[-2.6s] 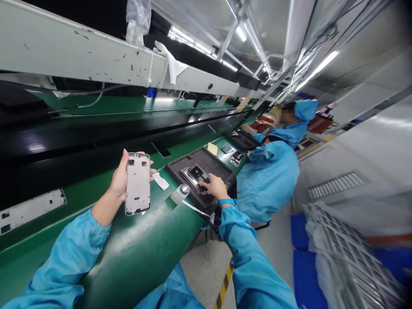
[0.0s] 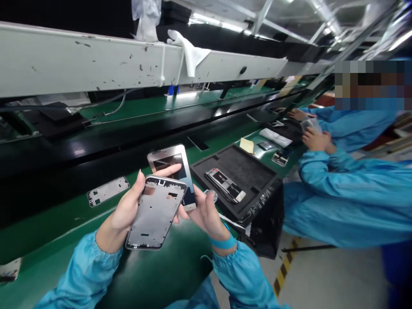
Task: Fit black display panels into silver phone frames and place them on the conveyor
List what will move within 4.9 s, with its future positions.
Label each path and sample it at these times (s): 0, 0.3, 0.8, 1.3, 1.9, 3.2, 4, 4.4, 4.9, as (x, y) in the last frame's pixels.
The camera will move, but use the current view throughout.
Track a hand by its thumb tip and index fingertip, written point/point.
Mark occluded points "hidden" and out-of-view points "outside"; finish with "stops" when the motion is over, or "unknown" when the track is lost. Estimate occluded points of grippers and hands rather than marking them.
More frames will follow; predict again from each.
silver phone frame: (154, 214) (164, 212) (138, 225) (144, 192) (150, 192) (177, 207) (173, 226) (145, 212) (145, 209)
black display panel: (174, 172) (187, 180) (215, 197) (193, 212) (180, 199) (174, 207) (174, 225) (146, 212) (145, 209)
left hand: (141, 166)/(178, 166) (144, 164)/(179, 165) (117, 168)/(165, 168) (122, 156)/(140, 142) (142, 176)/(151, 157) unknown

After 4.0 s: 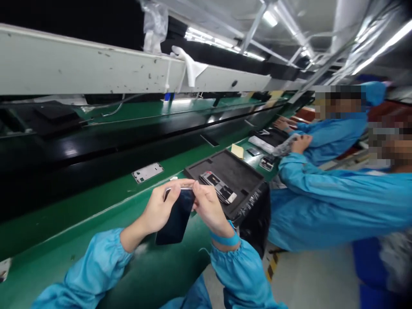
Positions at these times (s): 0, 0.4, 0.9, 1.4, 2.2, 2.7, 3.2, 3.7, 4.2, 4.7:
silver phone frame: (174, 215) (140, 204) (146, 197) (203, 191) (192, 191) (153, 165) (155, 163) (178, 154) stops
black display panel: (174, 215) (140, 204) (146, 197) (203, 191) (192, 191) (153, 165) (155, 163) (178, 154) stops
silver phone frame: (147, 173) (147, 173) (147, 173) (147, 173) (147, 173) (147, 173) (147, 173) (147, 173) (181, 155) (161, 155)
black display panel: (218, 186) (218, 186) (218, 186) (218, 186) (218, 186) (218, 186) (216, 181) (217, 182) (215, 179) (219, 178)
left hand: (184, 182)/(194, 184) (119, 161)/(155, 159) (104, 171)/(148, 160) (120, 157)/(135, 146) (119, 143)/(145, 149) (123, 142)/(139, 141) (144, 147)/(138, 145) (175, 167)/(165, 151) (177, 160)/(172, 148) (133, 137)/(138, 138)
right hand: (191, 179)/(185, 201) (173, 227)/(168, 246) (158, 237)/(169, 243) (147, 253)/(150, 238) (194, 210)/(167, 226) (232, 175)/(229, 177) (217, 189)/(224, 185) (218, 190)/(227, 187) (216, 187)/(226, 184) (217, 185)/(227, 182)

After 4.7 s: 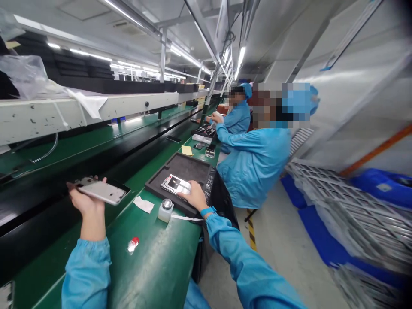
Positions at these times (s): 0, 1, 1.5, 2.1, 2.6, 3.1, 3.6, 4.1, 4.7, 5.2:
silver phone frame: (102, 191) (106, 191) (145, 288) (138, 256) (132, 243) (66, 238) (60, 248) (69, 276) (55, 298) outside
black display panel: (177, 185) (180, 181) (141, 206) (123, 229) (121, 223) (39, 205) (47, 201) (89, 210) (107, 232) (126, 242)
left hand: (71, 181)/(80, 178) (71, 188)/(98, 165) (119, 225)/(153, 229) (131, 268)/(127, 227) (138, 251)/(131, 217) (22, 228)/(62, 204) (14, 228)/(69, 207) (47, 227)/(94, 224) (3, 251)/(76, 211) outside/(12, 253)
right hand: (179, 191)/(186, 185) (178, 186)/(184, 188) (152, 218)/(149, 223) (135, 235)/(125, 211) (125, 207)/(129, 211) (132, 243)/(138, 247) (131, 246)/(138, 246) (131, 212)/(125, 224) (121, 228)/(101, 244) (141, 273)/(113, 248)

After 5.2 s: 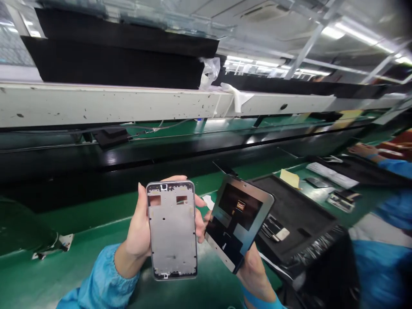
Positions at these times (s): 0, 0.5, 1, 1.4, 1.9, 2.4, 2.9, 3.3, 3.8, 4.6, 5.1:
silver phone frame: (172, 230) (175, 224) (169, 197) (173, 196) (172, 195) (189, 204) (186, 208) (186, 208) (206, 234) (184, 210) (186, 204)
black display panel: (238, 223) (244, 226) (207, 225) (195, 210) (206, 223) (198, 201) (190, 201) (187, 207) (206, 234) (184, 210) (186, 204)
left hand: (144, 180)/(186, 179) (142, 177)/(185, 176) (142, 166)/(159, 153) (151, 174)/(160, 155) (148, 171)/(160, 160) (171, 187)/(173, 171) (184, 186)/(179, 173) (171, 176)/(185, 174) (199, 190)/(213, 199) (158, 171)/(179, 174) (156, 172)/(173, 173)
right hand: (246, 258)/(214, 219) (251, 270)/(223, 223) (215, 258)/(207, 217) (204, 256)/(198, 207) (212, 263)/(203, 215) (199, 251)/(197, 199) (188, 237)/(188, 193) (187, 228)/(185, 197) (212, 195)/(210, 224) (202, 240)/(197, 271) (187, 235)/(186, 254)

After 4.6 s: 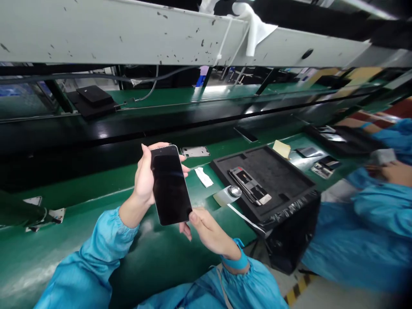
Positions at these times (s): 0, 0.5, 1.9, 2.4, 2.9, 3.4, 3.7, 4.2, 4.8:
silver phone frame: (171, 185) (181, 178) (205, 145) (197, 142) (210, 139) stops
black display panel: (171, 185) (181, 178) (205, 145) (197, 142) (210, 139) stops
silver phone frame: (195, 152) (195, 152) (195, 152) (195, 152) (356, 117) (266, 128) (187, 152) (235, 216) (231, 192)
black display panel: (250, 185) (250, 185) (250, 185) (248, 176) (252, 174) (260, 176) (284, 167) (229, 163) (230, 160)
left hand: (142, 143)/(167, 145) (139, 144)/(161, 145) (189, 123)/(191, 129) (190, 134)/(184, 129) (223, 146)/(217, 134) (191, 133)/(174, 121) (144, 130)/(162, 132) (211, 163)/(225, 165) (226, 197)/(232, 163)
right hand: (189, 211)/(183, 236) (175, 207)/(174, 222) (273, 174)/(266, 169) (251, 185)/(256, 179) (251, 183)/(262, 177) (252, 182)/(265, 180) (272, 167)/(280, 174) (229, 170)/(222, 173) (255, 160)/(238, 152)

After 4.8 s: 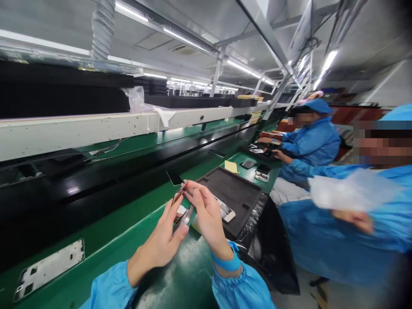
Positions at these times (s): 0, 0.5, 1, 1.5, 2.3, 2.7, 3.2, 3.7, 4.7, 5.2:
silver phone frame: (185, 220) (132, 199) (151, 213) (167, 230) (149, 206) (155, 207) (159, 213) (168, 226) (164, 224) (153, 216)
black display panel: (179, 194) (125, 167) (152, 175) (213, 217) (183, 223) (172, 213) (162, 207) (168, 227) (163, 225) (152, 216)
left hand: (187, 226)/(186, 195) (130, 183)/(131, 169) (144, 184)/(154, 178) (151, 191)/(177, 185) (135, 185)/(143, 177) (148, 197)/(148, 183) (160, 200)/(156, 187) (155, 192)/(175, 199) (142, 186)/(159, 191) (119, 185)/(141, 185)
right hand: (195, 190)/(187, 186) (171, 227)/(174, 232) (173, 222)/(172, 227) (221, 227)/(196, 223) (189, 252)/(181, 219) (179, 247)/(172, 210) (163, 235)/(162, 204) (181, 198)/(168, 210) (179, 219)/(176, 237) (169, 235)/(174, 255)

